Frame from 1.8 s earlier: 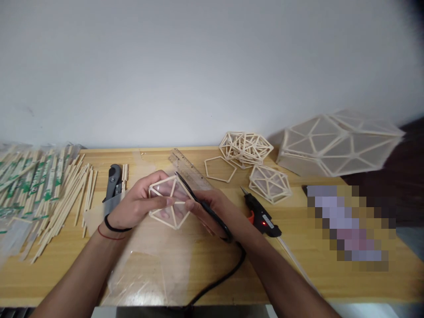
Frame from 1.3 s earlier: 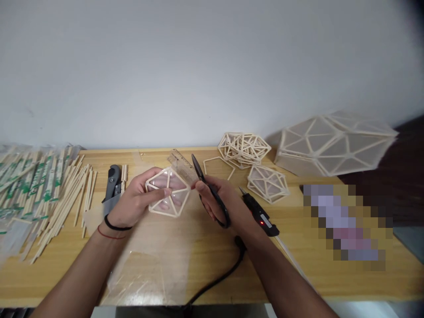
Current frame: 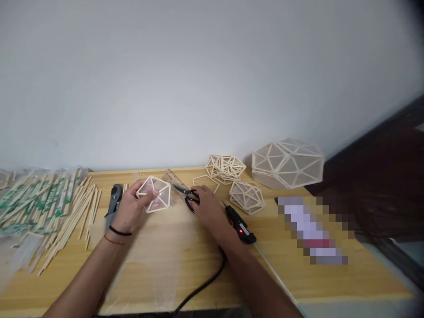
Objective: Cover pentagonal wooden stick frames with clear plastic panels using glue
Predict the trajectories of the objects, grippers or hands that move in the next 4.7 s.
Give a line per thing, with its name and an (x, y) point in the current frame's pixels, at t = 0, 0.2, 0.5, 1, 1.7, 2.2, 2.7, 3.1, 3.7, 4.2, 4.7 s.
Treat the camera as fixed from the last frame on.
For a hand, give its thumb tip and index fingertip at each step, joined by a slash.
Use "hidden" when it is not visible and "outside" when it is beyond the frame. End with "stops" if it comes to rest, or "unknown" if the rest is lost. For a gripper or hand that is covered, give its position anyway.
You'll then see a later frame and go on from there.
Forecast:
pentagonal wooden stick frame with clear plastic panel: (154, 194) (155, 204) (159, 243) (187, 288) (169, 256) (169, 259) (169, 254) (168, 254) (163, 247) (198, 282) (195, 282)
black scissors: (187, 194) (186, 196) (180, 199) (193, 202) stops
black hot glue gun: (239, 225) (239, 225) (239, 225) (239, 225) (235, 223) (229, 227) (235, 236) (236, 235) (234, 238) (259, 250) (244, 252)
left hand: (160, 193)/(155, 182) (160, 203)/(156, 192) (166, 236)/(156, 214) (195, 279)/(179, 257) (168, 247)/(167, 237) (169, 252)/(176, 256) (170, 255)/(183, 231) (173, 260)/(177, 236) (169, 257)/(168, 240) (197, 283)/(198, 289) (203, 317)/(199, 289)
right hand: (192, 200)/(189, 190) (191, 201)/(186, 192) (182, 205)/(177, 206) (198, 266)/(195, 249) (225, 231)/(225, 222) (225, 246)/(227, 237) (230, 256)/(249, 257) (231, 254)/(248, 251) (227, 256)/(235, 237) (238, 254)/(238, 255) (227, 255)/(227, 257)

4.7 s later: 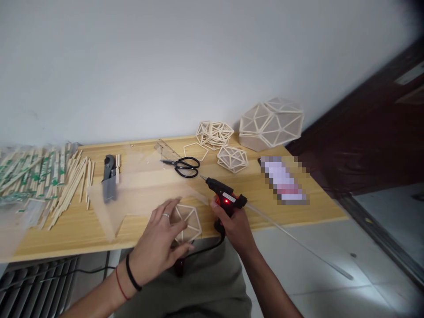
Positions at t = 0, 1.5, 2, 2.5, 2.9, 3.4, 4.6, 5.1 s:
black hot glue gun: (225, 197) (229, 218) (214, 265) (211, 266) (212, 265) (215, 263) (233, 268) hidden
left hand: (191, 244)/(188, 228) (183, 232)/(186, 234) (178, 229)/(183, 238) (175, 231)/(178, 239) (176, 233)/(179, 239) (175, 234)/(183, 239) (182, 233)/(187, 240) (189, 232)/(188, 233)
right hand: (211, 201)/(211, 204) (214, 222)/(213, 224) (201, 269)/(203, 271) (201, 269)/(206, 255) (203, 268)/(208, 256) (206, 263)/(207, 261) (220, 266)/(223, 271) unknown

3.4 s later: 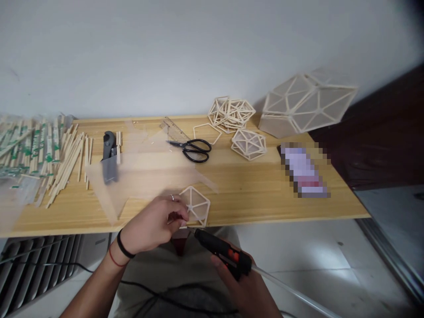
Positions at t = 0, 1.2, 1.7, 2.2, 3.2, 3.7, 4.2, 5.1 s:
black hot glue gun: (224, 253) (240, 257) hidden hidden (215, 221) (216, 222) (225, 222) (258, 221)
left hand: (180, 221)/(189, 226) (189, 221)/(194, 228) (195, 220)/(195, 220) (192, 215)/(195, 220) (186, 220)/(186, 225) (184, 219)/(184, 223) (178, 220)/(181, 223) (193, 215)/(200, 195)
right hand: (212, 251)/(212, 247) (227, 254)/(226, 256) unknown

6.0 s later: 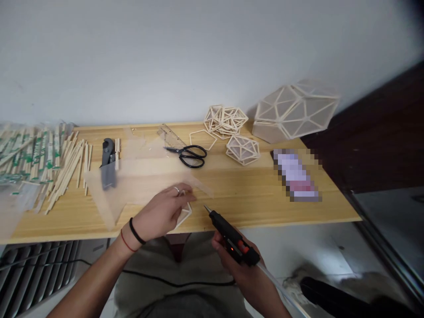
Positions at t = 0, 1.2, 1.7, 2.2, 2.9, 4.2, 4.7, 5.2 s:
black hot glue gun: (233, 240) (216, 256) (209, 259) (207, 259) (207, 256) (214, 248) (217, 245) (218, 243)
left hand: (180, 206)/(199, 202) (179, 206)/(190, 210) (177, 203)/(183, 213) (175, 204)/(177, 212) (176, 203)/(178, 212) (181, 205)/(187, 210) (187, 207)/(189, 209) (189, 208)/(190, 208)
right hand: (211, 239)/(215, 241) (201, 256)/(208, 265) (196, 259)/(207, 271) (193, 255)/(198, 266) (192, 250)/(202, 267) (201, 241)/(209, 259) (206, 241)/(210, 256) (210, 241)/(208, 250)

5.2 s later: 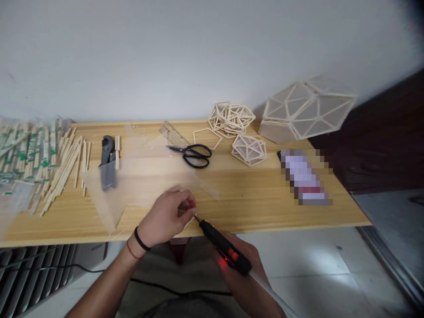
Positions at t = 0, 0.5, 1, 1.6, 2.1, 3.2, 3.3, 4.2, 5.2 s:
black hot glue gun: (225, 248) (227, 245) (229, 243) (230, 243) (243, 245) (245, 242) (245, 243) (180, 284) (223, 261)
left hand: (193, 210)/(194, 211) (189, 213)/(197, 215) (167, 236)/(195, 222) (172, 237)/(181, 236) (184, 223)/(183, 195) (144, 196)/(142, 211) (128, 193)/(123, 215) (13, 249)/(38, 255) (208, 291)/(192, 282)
right hand: (216, 245)/(213, 255) (214, 239)/(215, 251) (214, 236)/(218, 250) (213, 237)/(218, 250) (222, 235)/(217, 237) (226, 236)/(220, 244) (224, 235)/(219, 250) (169, 305)/(189, 306) (197, 278)/(194, 279)

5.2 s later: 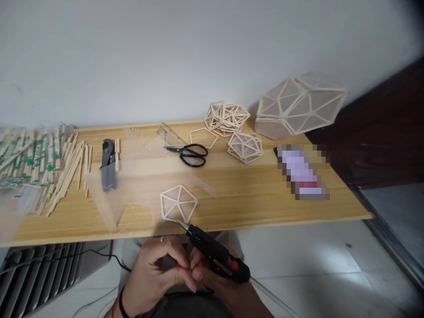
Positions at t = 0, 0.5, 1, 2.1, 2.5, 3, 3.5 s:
left hand: (203, 283)/(187, 274) (202, 278)/(184, 269) (205, 278)/(184, 271) (188, 260)/(188, 285) (186, 256)/(187, 286) (185, 261)/(182, 298) (189, 249)/(189, 263)

